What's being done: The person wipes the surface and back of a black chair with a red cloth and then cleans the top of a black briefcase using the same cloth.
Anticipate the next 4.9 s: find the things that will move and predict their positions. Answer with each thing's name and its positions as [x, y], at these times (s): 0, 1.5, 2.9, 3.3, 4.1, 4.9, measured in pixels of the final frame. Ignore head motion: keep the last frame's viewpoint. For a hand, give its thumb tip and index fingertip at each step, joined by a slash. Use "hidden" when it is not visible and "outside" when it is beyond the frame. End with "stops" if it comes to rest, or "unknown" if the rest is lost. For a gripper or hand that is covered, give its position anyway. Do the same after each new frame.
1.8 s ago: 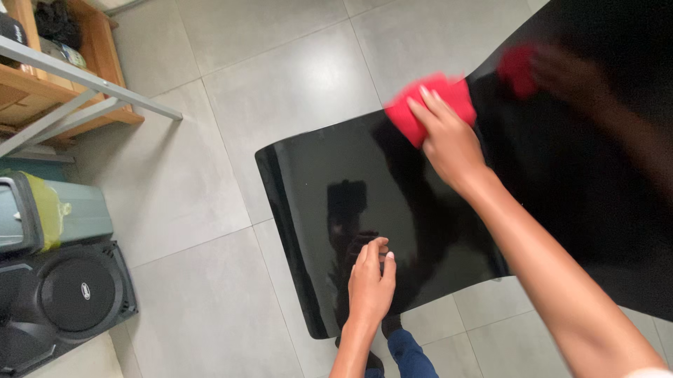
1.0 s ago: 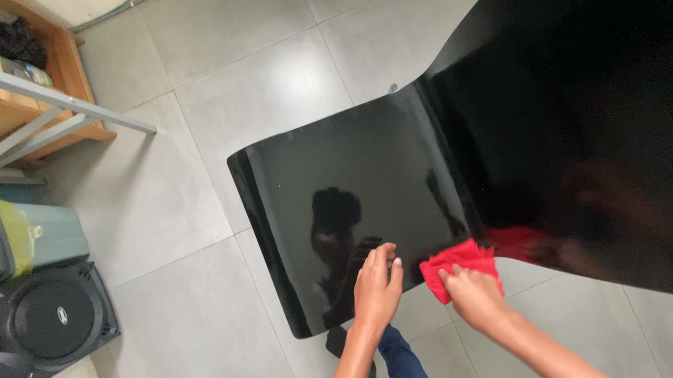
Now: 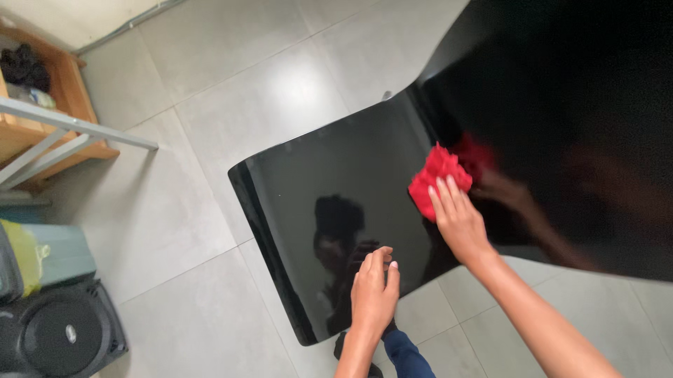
red cloth: [439, 181] [410, 156] [572, 55] [669, 265] outside outside
left hand: [394, 266]/[389, 253] [405, 302]/[382, 274] [489, 375]/[459, 334] outside/[505, 373] outside outside
right hand: [445, 210]/[435, 187] [445, 170]/[421, 157] [572, 123]/[539, 83] outside/[657, 270] outside outside/[666, 70]

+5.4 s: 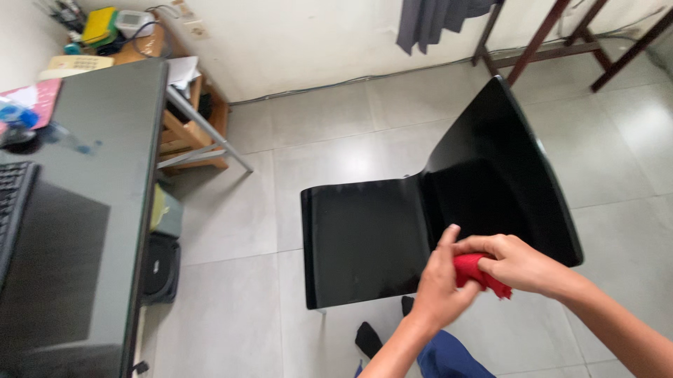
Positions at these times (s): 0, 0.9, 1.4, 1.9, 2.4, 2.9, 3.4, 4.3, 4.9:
red cloth: [478, 272] [420, 317] [521, 355] [547, 299] [518, 262] [516, 263] [501, 264] [465, 272] [446, 275]
glossy black chair: [425, 229] [425, 229] [425, 229] [425, 229] [416, 222] [417, 220] [407, 222] [381, 227] [371, 229]
left hand: [479, 280]/[451, 224] [408, 320]/[407, 312] [495, 343]/[482, 345] [496, 289]/[513, 274] [485, 275]/[477, 262] [484, 270]/[481, 259] [466, 271]/[470, 262] [435, 272]/[439, 263] [417, 275]/[421, 267]
right hand: [480, 264]/[455, 252] [567, 80]/[546, 85] [510, 124]/[490, 147] [485, 110]/[484, 149] [451, 115]/[452, 146] [445, 122]/[456, 124] [428, 126]/[437, 118] [402, 136]/[408, 145] [391, 135]/[395, 142]

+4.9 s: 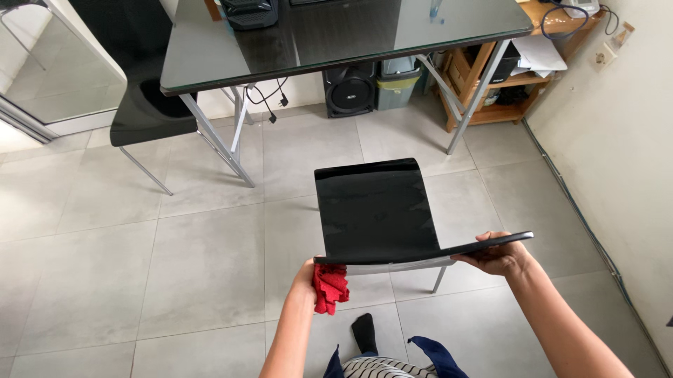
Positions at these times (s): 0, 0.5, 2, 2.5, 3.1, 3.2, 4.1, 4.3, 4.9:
red cloth: [330, 287] [328, 267] [338, 248] [353, 302] [353, 264] [353, 257] [352, 209] [349, 199] [342, 171]
glossy black chair: [383, 242] [379, 226] [381, 206] [396, 247] [393, 228] [391, 221] [388, 184] [386, 174] [380, 151]
left hand: [329, 257]/[337, 263] [325, 239]/[331, 243] [326, 196]/[332, 209] [330, 265]/[344, 272] [328, 230]/[341, 233] [328, 221]/[340, 223] [329, 174]/[339, 180] [328, 164]/[337, 171] [321, 137]/[333, 145]
right hand: [477, 235]/[470, 241] [467, 219]/[456, 229] [489, 171]/[482, 192] [503, 245]/[497, 253] [496, 207]/[478, 217] [495, 199]/[475, 209] [481, 149]/[466, 162] [476, 138]/[463, 150] [460, 115]/[449, 128]

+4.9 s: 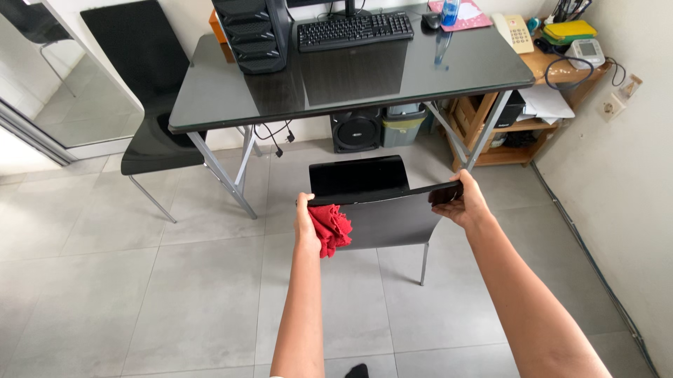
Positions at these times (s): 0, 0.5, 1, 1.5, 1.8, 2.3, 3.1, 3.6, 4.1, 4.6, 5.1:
red cloth: [330, 228] [328, 208] [323, 180] [323, 170] [325, 158] [331, 135] [331, 120] [329, 164] [372, 160] [390, 163] [349, 167]
glossy black chair: [372, 206] [368, 194] [366, 180] [366, 174] [365, 165] [366, 153] stops
left hand: [309, 193]/[323, 199] [307, 174]/[318, 182] [304, 148]/[317, 158] [304, 137]/[316, 147] [308, 126]/[320, 138] [315, 103]/[326, 117] [314, 89]/[323, 105] [316, 127]/[326, 149] [356, 131]/[361, 143] [372, 150]/[376, 158] [352, 165]/[353, 161]
right hand: [454, 176]/[444, 186] [445, 156]/[437, 169] [431, 133]/[426, 146] [428, 120]/[422, 135] [427, 106]/[420, 123] [426, 86]/[422, 102] [422, 71]/[417, 88] [431, 91]/[428, 124] [377, 149]/[376, 164] [423, 136]/[406, 146] [356, 155]/[352, 164]

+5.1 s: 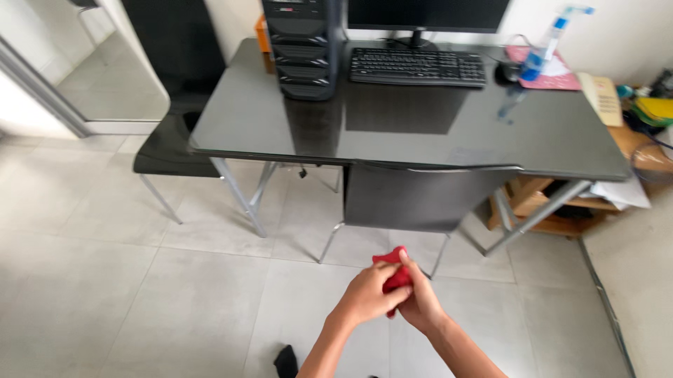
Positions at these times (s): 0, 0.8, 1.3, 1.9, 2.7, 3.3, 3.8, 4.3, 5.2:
red cloth: [395, 277] [209, 214] [140, 148] [111, 103] [87, 53] [77, 15] [111, 28] outside [101, 3]
left hand: [406, 292]/[405, 277] [189, 196]/[201, 200] [139, 134]/[144, 138] [99, 101]/[96, 85] [57, 54]/[75, 44] outside/[86, 2] [115, 8]/[127, 18] outside outside
right hand: [407, 260]/[396, 258] [235, 194]/[213, 201] [154, 157]/[180, 128] [134, 99]/[128, 101] [107, 55]/[113, 52] [93, 6]/[92, 10] [111, 31]/[116, 34] [130, 26]/[147, 38] [101, 1]/[126, 7]

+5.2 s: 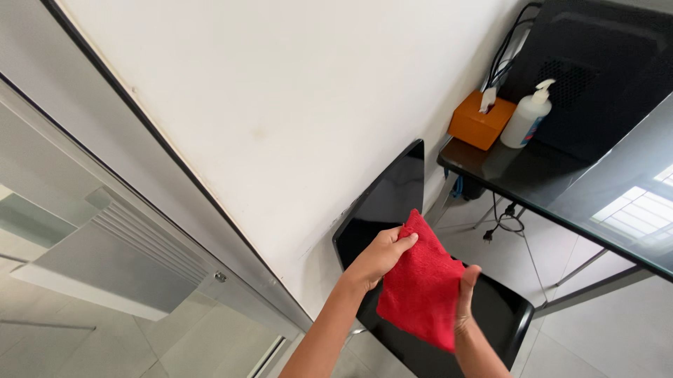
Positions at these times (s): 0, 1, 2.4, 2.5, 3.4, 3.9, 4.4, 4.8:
red cloth: [423, 283] [365, 216] [372, 206] [381, 200] [378, 237] [380, 196] [360, 259] [417, 180]
left hand: [415, 233]/[425, 238] [337, 247]/[335, 237] [335, 252]/[336, 244] [337, 251]/[339, 246] [339, 249]/[339, 242] [335, 254]/[338, 247] [355, 239]/[344, 215] [361, 225]/[357, 205]
right hand: [480, 272]/[421, 253] [351, 219]/[366, 198] [363, 214]/[358, 209] [370, 210]/[367, 204] [371, 234]/[368, 235] [368, 205]/[369, 201] [342, 284]/[335, 287] [406, 177]/[398, 182]

